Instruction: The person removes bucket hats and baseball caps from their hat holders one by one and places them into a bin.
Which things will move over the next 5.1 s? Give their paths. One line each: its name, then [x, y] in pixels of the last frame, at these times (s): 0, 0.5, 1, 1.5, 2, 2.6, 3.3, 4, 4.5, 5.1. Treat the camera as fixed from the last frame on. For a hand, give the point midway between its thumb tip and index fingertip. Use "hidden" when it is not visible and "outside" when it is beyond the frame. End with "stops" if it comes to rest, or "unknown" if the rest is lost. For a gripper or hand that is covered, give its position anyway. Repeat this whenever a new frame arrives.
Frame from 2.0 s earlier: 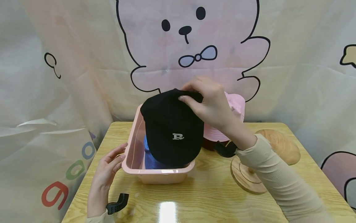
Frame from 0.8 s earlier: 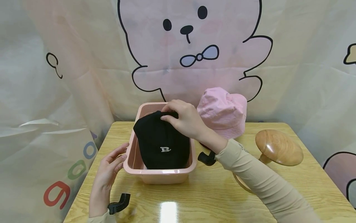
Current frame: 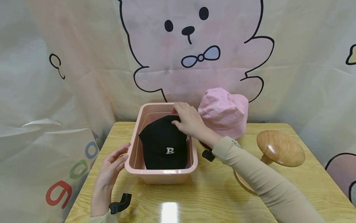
right hand: [174, 118] [170, 128] [168, 143] [170, 145] [173, 144] [181, 137] [191, 127] [206, 115] [216, 111] [220, 110]

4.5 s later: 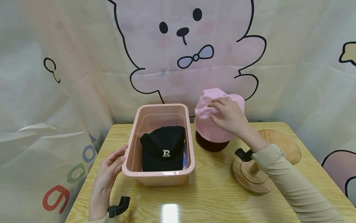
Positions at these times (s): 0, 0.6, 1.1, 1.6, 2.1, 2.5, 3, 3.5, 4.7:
pink bucket hat: [217, 115] [217, 115] [217, 117] [216, 118] [214, 118] [213, 116] [214, 109] [213, 106] [192, 115]
right hand: [212, 111] [216, 110] [219, 109] [222, 109] [227, 106] [230, 100] [232, 89] [227, 85] [203, 91]

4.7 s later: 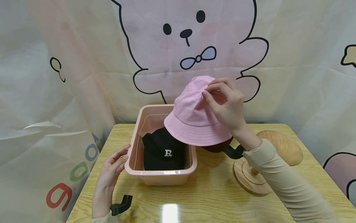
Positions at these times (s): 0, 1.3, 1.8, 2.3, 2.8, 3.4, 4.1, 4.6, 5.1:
pink bucket hat: [198, 113] [160, 133] [163, 134] [164, 143] [165, 145] [166, 145] [166, 146] stops
right hand: [207, 91] [161, 115] [164, 119] [159, 130] [164, 138] [172, 144] [174, 149] [172, 153] [170, 152]

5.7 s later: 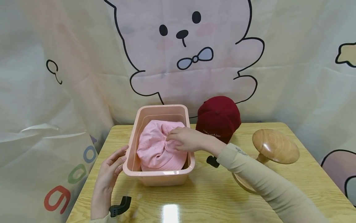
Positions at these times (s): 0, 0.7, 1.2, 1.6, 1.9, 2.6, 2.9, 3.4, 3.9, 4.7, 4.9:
maroon Colorado baseball cap: [219, 119] [219, 119] [219, 119] [219, 119] [219, 119] [219, 119] [219, 119] [216, 123] [230, 118] stops
right hand: [172, 145] [182, 135] [192, 122] [202, 116] [208, 115] [216, 111] [217, 112] [218, 112] [222, 109] [225, 108] [227, 105]

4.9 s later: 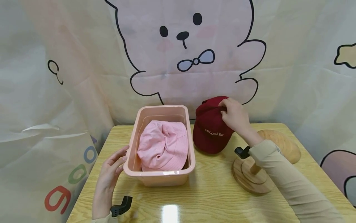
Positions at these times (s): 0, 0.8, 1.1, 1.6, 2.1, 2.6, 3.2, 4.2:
maroon Colorado baseball cap: [213, 125] [215, 119] [215, 117] [216, 114] [219, 117] [216, 118] [215, 121] [200, 123]
right hand: [224, 109] [228, 93] [228, 90] [234, 88] [236, 89] [233, 90] [229, 93] [219, 93]

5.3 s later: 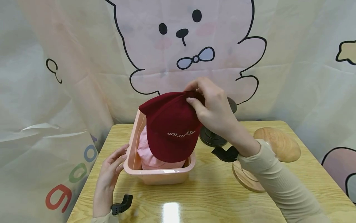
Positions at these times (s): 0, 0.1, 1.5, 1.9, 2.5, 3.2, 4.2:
maroon Colorado baseball cap: [172, 126] [168, 128] [163, 143] stops
right hand: [189, 95] [186, 96] [164, 118] [165, 120] [167, 122] [168, 137] [168, 142]

